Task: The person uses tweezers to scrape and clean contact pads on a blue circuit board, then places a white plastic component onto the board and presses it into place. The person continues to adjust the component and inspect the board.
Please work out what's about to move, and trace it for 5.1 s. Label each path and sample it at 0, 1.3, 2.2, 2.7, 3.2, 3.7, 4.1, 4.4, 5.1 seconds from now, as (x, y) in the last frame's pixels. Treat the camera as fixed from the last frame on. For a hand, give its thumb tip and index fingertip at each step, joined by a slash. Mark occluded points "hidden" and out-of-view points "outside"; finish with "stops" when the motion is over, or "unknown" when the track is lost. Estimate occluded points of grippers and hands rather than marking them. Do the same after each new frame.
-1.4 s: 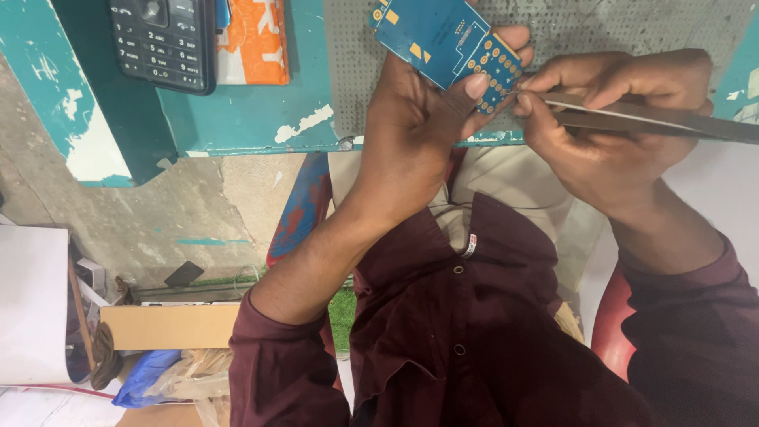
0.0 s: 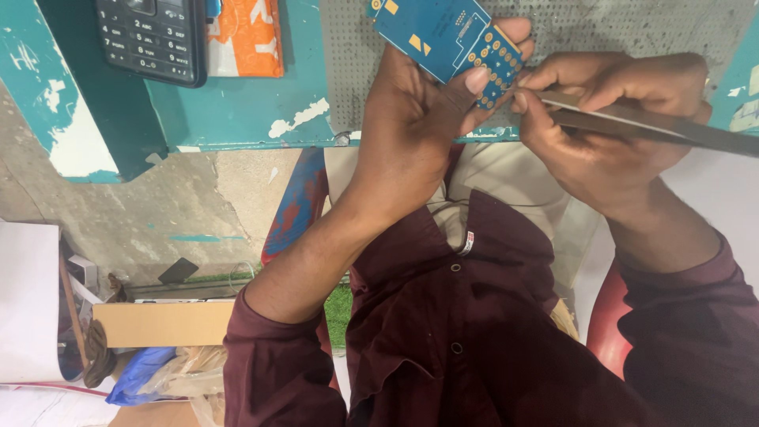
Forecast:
right hand: (522, 88)/(602, 75) (524, 89)/(598, 73) (521, 84)/(600, 73) (521, 85)/(602, 72) (524, 86)/(589, 81) (526, 79)/(577, 83) (523, 76)/(574, 75) (526, 78)/(575, 71) (527, 84)/(582, 77)

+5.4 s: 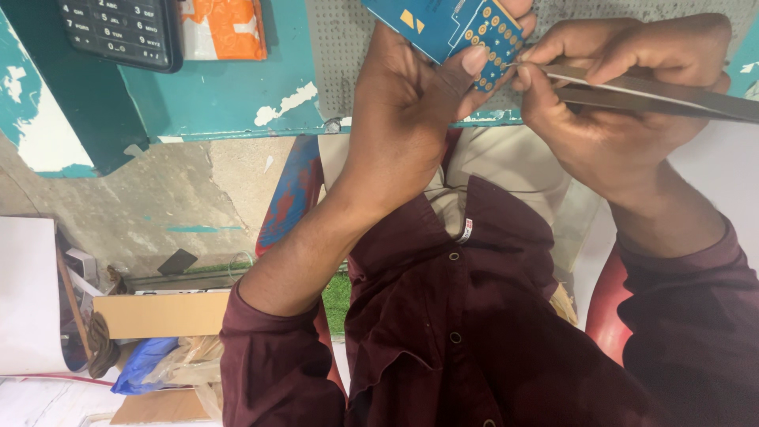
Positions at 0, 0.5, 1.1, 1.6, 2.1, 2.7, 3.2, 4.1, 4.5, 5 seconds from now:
right hand: (527, 62)/(589, 52) (527, 64)/(587, 54) (531, 63)/(597, 36) (528, 67)/(590, 55) (525, 66)/(591, 53) (521, 67)/(590, 60) (519, 67)/(591, 56) (517, 66)/(582, 61) stops

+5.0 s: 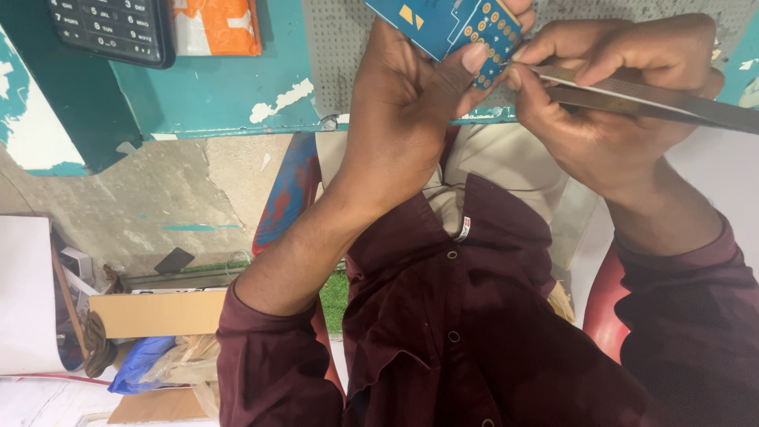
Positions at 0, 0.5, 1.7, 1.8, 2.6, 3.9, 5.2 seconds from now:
metal tweezers: (642, 97) (641, 98) (643, 102) (642, 101) (642, 97) (644, 97) (666, 42)
left hand: (477, 47)/(464, 19) (476, 47)/(463, 19) (478, 50)/(465, 13) (478, 48)/(467, 22) (478, 49)/(466, 23) (477, 47)/(468, 25) (487, 62)/outside
right hand: (515, 60)/(584, 57) (516, 59)/(578, 56) (521, 68)/(586, 58) (523, 68)/(589, 53) (519, 61)/(576, 60) (525, 65)/(588, 55) (569, 47)/(623, 23)

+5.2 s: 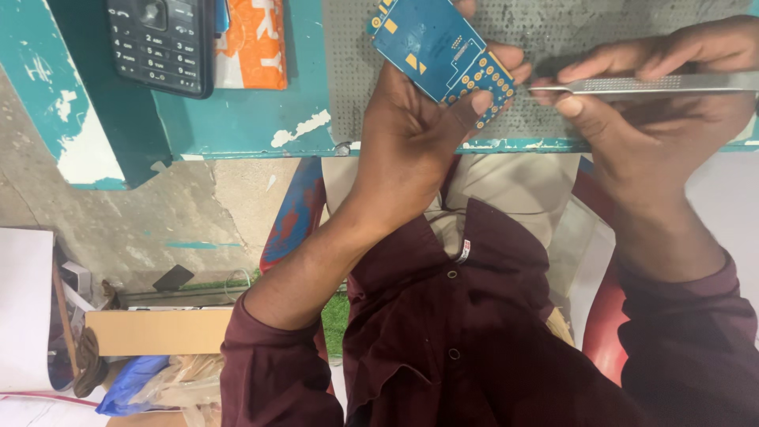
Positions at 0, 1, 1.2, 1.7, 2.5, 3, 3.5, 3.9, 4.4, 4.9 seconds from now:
metal tweezers: (646, 85) (642, 138) (641, 140) (639, 147) (638, 160) (636, 159) stops
left hand: (486, 98)/(457, 23) (489, 99)/(469, 32) (485, 101)/(469, 49) unknown
right hand: (560, 87)/(608, 68) (536, 107)/(597, 97) (536, 112)/(589, 107) (534, 109)/(590, 99) (535, 113)/(559, 118) (533, 115)/(556, 118) (537, 117)/(559, 116) (530, 110)/(560, 115) (537, 117)/(560, 116) (537, 116)/(560, 112)

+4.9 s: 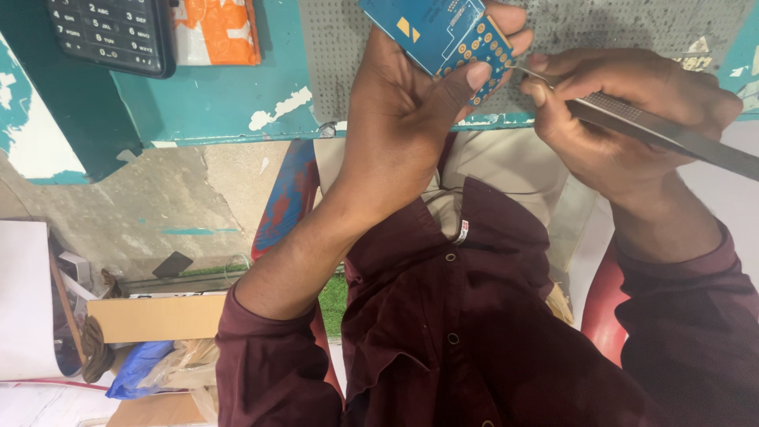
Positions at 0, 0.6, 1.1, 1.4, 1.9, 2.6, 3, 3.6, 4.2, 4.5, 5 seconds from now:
left hand: (479, 66)/(460, 17) (481, 63)/(461, 12) (479, 65)/(464, 3) (477, 65)/(463, 2) (481, 60)/outside (478, 65)/(465, 9) (479, 64)/(461, 13) (479, 66)/(463, 2) (476, 66)/(460, 3) (473, 70)/(456, 12) (475, 69)/(459, 11)

